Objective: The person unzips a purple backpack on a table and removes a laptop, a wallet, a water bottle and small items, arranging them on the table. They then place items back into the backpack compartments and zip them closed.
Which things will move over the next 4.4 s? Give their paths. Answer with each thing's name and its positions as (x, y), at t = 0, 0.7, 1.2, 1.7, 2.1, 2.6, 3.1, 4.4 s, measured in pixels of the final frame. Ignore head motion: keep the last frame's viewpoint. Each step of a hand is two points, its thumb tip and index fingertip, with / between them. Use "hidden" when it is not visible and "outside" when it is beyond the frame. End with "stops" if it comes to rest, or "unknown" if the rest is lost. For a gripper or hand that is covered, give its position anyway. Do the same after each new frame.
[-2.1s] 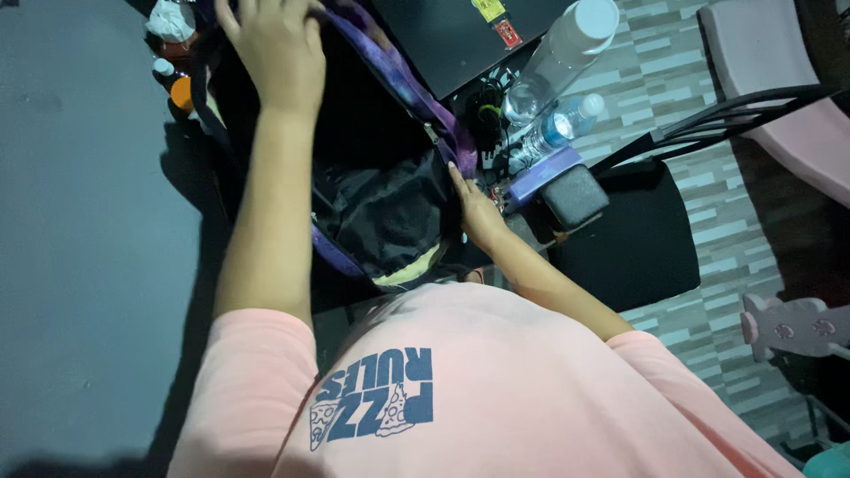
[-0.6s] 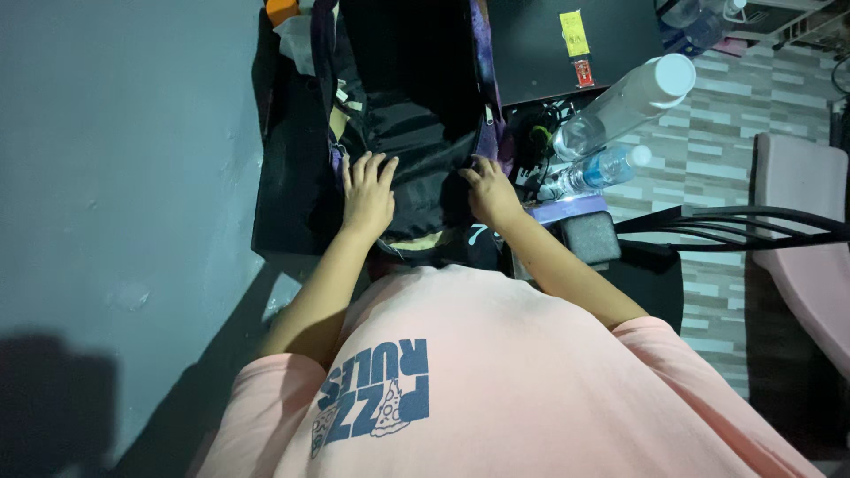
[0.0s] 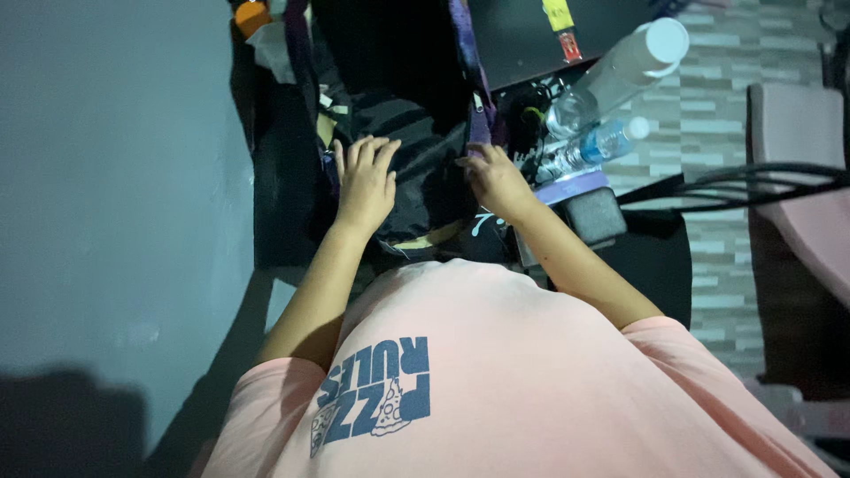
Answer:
purple galaxy-print backpack: (392, 126) (356, 110) (344, 119) stops
black laptop with stickers: (551, 33) (551, 33) (551, 33) (551, 33) (551, 33) (551, 33) (551, 33) (536, 21)
small dark gray case: (594, 215) (594, 215) (594, 215) (616, 250) (614, 250) (624, 247) (608, 241) (531, 234)
left hand: (393, 175)/(397, 142) (487, 213)/(507, 187) (533, 242)/(553, 215) (540, 246)/(557, 218) (539, 244)/(555, 215) (530, 240)/(545, 212) (534, 240)/(548, 212) (490, 28)/(449, 23)
right hand: (475, 179)/(461, 161) (550, 242)/(543, 226) (592, 267)/(628, 237) (574, 278)/(641, 234) (583, 277)/(645, 231) (613, 269)/(648, 227) (593, 269)/(646, 222) (633, 56)/(647, 58)

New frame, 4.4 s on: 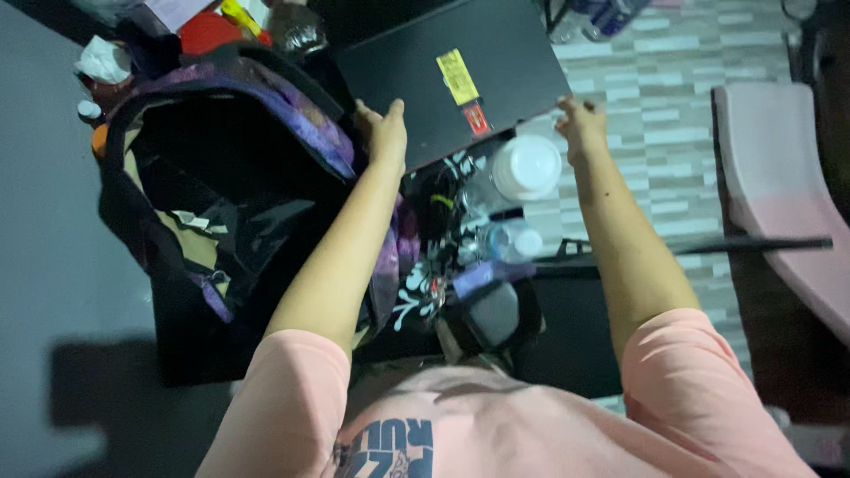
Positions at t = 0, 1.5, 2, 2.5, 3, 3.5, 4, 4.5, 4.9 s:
purple galaxy-print backpack: (246, 193) (246, 193) (246, 193) (246, 193) (246, 193) (343, 269) (336, 277) (313, 296) (303, 287)
black laptop with stickers: (452, 80) (464, 56) (504, 41) (238, 169) (260, 144) (202, 248) (240, 231) (244, 252) (270, 276)
left hand: (399, 100)/(355, 97) (375, 73)/(358, 83) (352, 82)/(312, 60) (229, 213)/(231, 188) (244, 242)/(229, 225) (278, 306)/(254, 281) (256, 304)/(254, 292) (207, 302)/(200, 289) (180, 178)/(177, 166)
right hand: (563, 101)/(579, 97) (565, 72)/(567, 65) (688, 17)/outside (463, 45)/(470, 43) unknown

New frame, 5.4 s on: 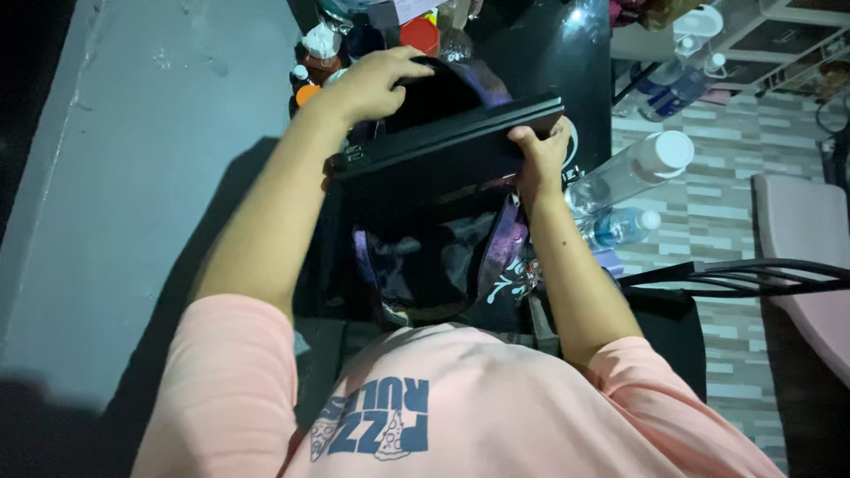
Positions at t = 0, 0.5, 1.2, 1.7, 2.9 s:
purple galaxy-print backpack: (436, 232) (431, 225) (431, 223) (441, 215) (442, 201)
black laptop with stickers: (445, 159) (437, 151) (456, 141) (474, 128) (465, 131)
left hand: (399, 91)/(432, 71) (397, 56)/(447, 56) (426, 90)/(478, 57) (459, 87)/(489, 47) (464, 78)/(468, 71)
right hand: (511, 127)/(527, 116) (506, 122)/(521, 112) (518, 104)/(528, 96) (573, 78)/(541, 67) (567, 56)/(581, 32)

